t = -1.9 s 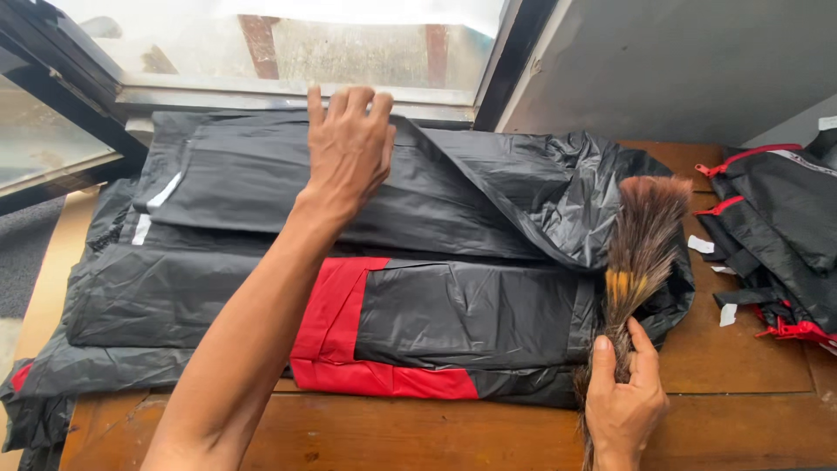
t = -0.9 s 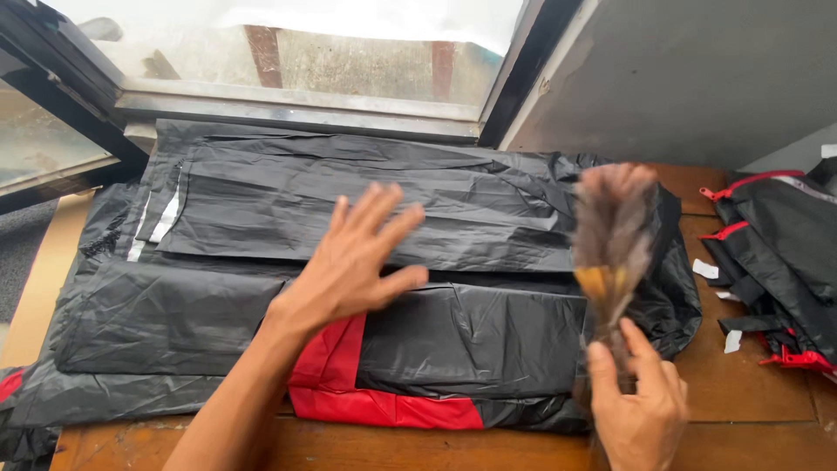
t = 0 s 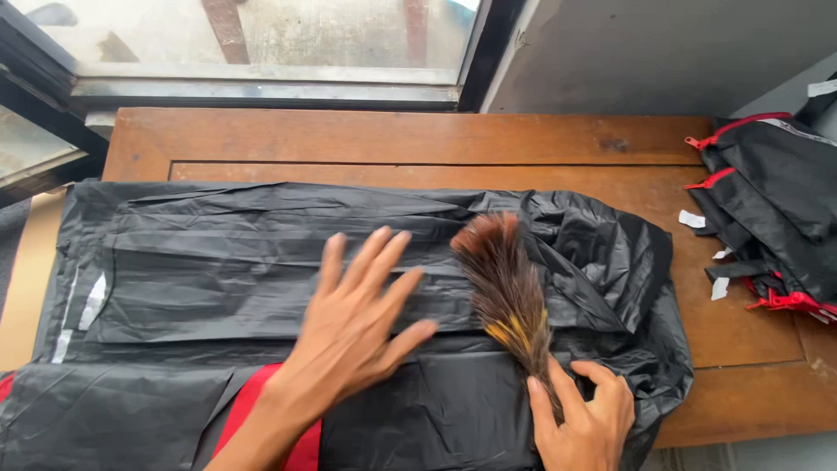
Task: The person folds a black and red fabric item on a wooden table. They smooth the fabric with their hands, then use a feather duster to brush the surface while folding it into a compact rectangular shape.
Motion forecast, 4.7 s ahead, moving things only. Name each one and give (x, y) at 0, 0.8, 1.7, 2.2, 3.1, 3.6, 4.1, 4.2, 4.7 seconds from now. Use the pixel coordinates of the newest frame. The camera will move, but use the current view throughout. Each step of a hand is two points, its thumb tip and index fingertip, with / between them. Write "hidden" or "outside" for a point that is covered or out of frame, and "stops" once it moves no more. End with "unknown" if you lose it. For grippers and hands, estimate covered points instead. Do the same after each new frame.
black and red rain garment: (353, 334) (365, 309) (372, 309) (370, 313) (296, 328) (326, 344) (313, 331) (287, 339) (233, 349)
feather duster: (515, 321) (563, 256) (516, 273) (569, 246) (318, 166) (168, 192) (226, 96) (379, 90) (162, 231)
left hand: (433, 325)/(417, 270) (496, 271)/(483, 209) (486, 276)/(477, 218) (496, 268)/(481, 208) (501, 343)/(518, 281) (490, 282)/(514, 263) (477, 271)/(483, 237) (448, 259)/(458, 244) (139, 220)/(114, 174)
right hand: (537, 378)/(550, 359) (584, 319)/(588, 281) (549, 329)/(550, 291) (586, 307)/(586, 272) (377, 205)/(344, 174) (242, 187)/(205, 178) (290, 148)/(267, 117) (394, 125)/(388, 130) (198, 298)/(191, 248)

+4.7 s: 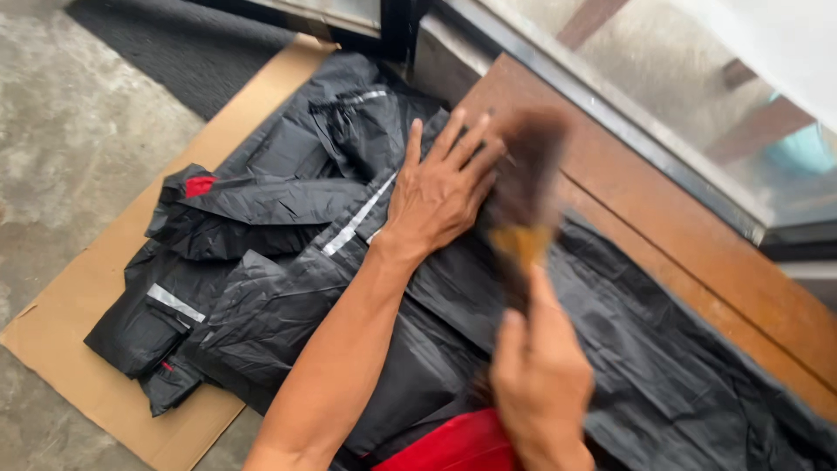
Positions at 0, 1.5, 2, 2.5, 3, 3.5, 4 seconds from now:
black and red rain garment: (484, 366) (565, 405) (611, 372) (594, 401) (605, 410) (615, 412) (613, 417)
feather duster: (523, 233) outside (749, 421) outside outside outside outside
left hand: (477, 187)/(496, 137) (511, 439)/(540, 380) (559, 368)/(580, 323) outside/(652, 455) outside (699, 406)/(692, 381) (738, 423)/(760, 371)
right hand: (513, 318)/(537, 268) outside (694, 467)/outside outside outside outside outside

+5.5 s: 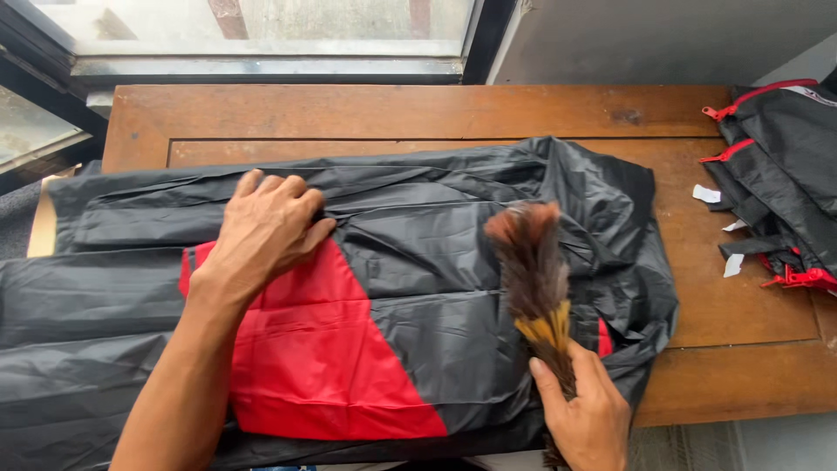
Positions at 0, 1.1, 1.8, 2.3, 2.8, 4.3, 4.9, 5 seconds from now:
black and red rain garment: (347, 307) (324, 289) (326, 297) (368, 284) (380, 278) (270, 249) (279, 278) (268, 270)
feather duster: (540, 311) (550, 259) (480, 273) (577, 256) (511, 240) (285, 271) outside (67, 148)
left hand: (333, 223)/(316, 209) (431, 247)/(433, 202) (451, 245)/(449, 209) (419, 233)/(406, 183) (390, 217)/(384, 179) (402, 266)/(397, 230) (388, 233)/(394, 212) (368, 227)/(374, 213)
right hand: (538, 365)/(563, 340) (540, 319)/(560, 281) (500, 324)/(507, 281) (568, 318)/(589, 279) (522, 298)/(523, 256) (308, 217)/(277, 241) (64, 189)/(20, 182) (137, 160)/(100, 139)

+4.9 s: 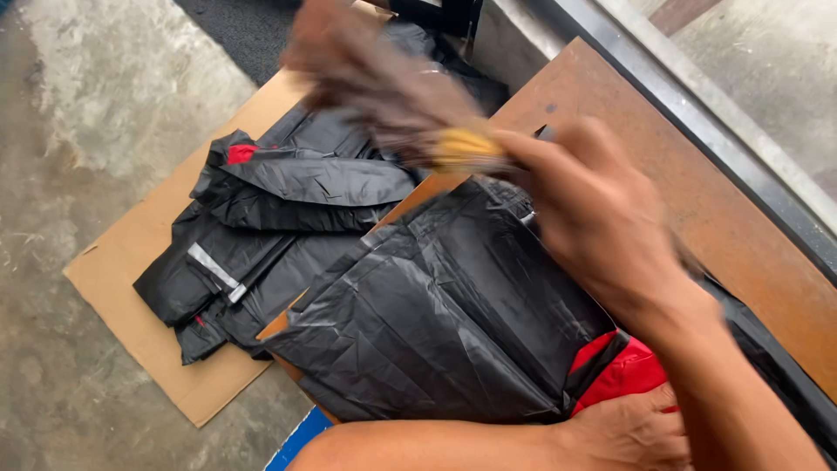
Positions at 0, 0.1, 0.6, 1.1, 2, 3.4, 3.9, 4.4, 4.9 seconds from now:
black and red rain garment: (510, 327) (528, 333) (599, 401) outside outside outside outside outside outside
feather duster: (438, 137) (575, 154) (679, 427) (517, 353) outside outside outside outside outside
left hand: (692, 444)/(731, 441) (719, 461)/(743, 458) (559, 234)/(561, 198) (514, 230)/(535, 194) (616, 404)/(668, 348) (592, 448)/(570, 449) outside outside outside
right hand: (525, 185)/(500, 148) (635, 237)/(628, 186) outside/(686, 455) (496, 416)/(530, 376) outside outside outside outside outside

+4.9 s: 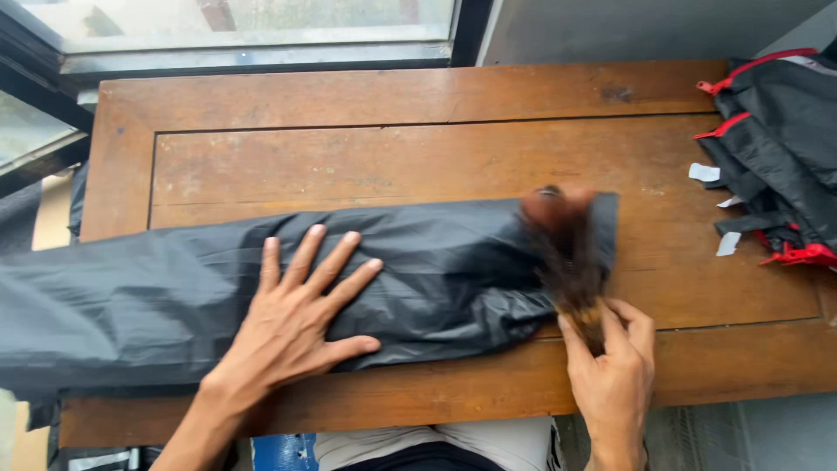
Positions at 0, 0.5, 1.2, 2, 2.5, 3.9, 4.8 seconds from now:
black and red rain garment: (301, 294) (277, 299) (293, 284) (325, 264) (339, 263) (412, 267) (440, 261)
feather duster: (573, 281) (585, 277) (495, 258) (446, 251) (512, 248) (442, 259) (634, 246)
left hand: (380, 345)/(380, 263) (446, 350)/(443, 248) (462, 342)/(463, 247) (469, 315)/(447, 227) (478, 318)/(463, 213) (459, 327)/(431, 239) (455, 323)/(439, 213)
right hand: (561, 323)/(586, 300) (574, 317)/(591, 306) (515, 293)/(513, 248) (475, 292)/(470, 249) (521, 288)/(520, 246) (477, 288)/(470, 247) (633, 267)/(642, 235)

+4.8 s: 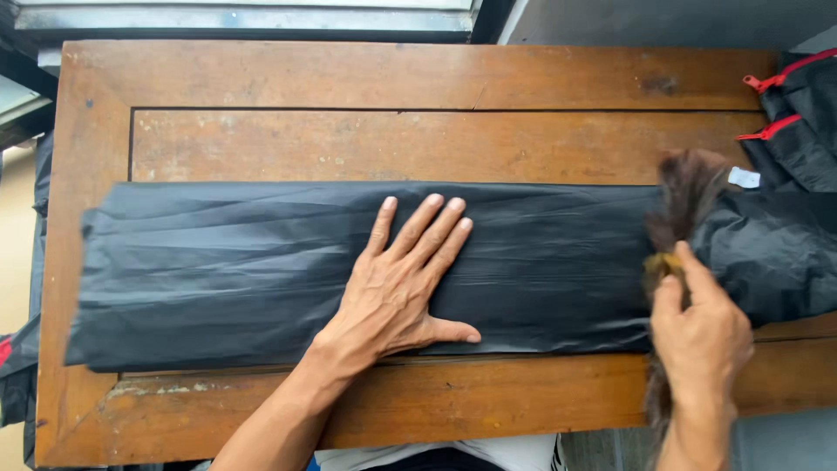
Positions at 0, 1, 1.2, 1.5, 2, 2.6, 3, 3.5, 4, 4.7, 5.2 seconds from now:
black and red rain garment: (464, 268) (493, 265) (504, 264) (501, 263) (496, 256) (486, 262) (499, 245) stops
feather duster: (671, 255) (592, 246) (438, 258) (657, 243) (499, 235) (510, 237) (377, 240) (321, 245) (132, 266) (371, 247) (629, 235)
left hand: (482, 340)/(469, 217) (465, 338)/(438, 213) (465, 335)/(431, 227) (470, 341)/(445, 215) (374, 330)/(318, 207) (348, 323)/(288, 207) (324, 318)/(260, 213) (329, 337)/(323, 298) (182, 322)/(170, 294) (343, 337)/(358, 293) (397, 362)/(403, 320)
right hand: (669, 279)/(680, 243) (584, 272)/(600, 233) (472, 290)/(465, 242) (648, 269)/(665, 231) (504, 266)/(508, 222) (517, 268)/(517, 228) (391, 263)/(393, 220) (369, 231)/(373, 203) (361, 247)/(366, 218) (384, 336)/(408, 281) (638, 314)/(652, 274)

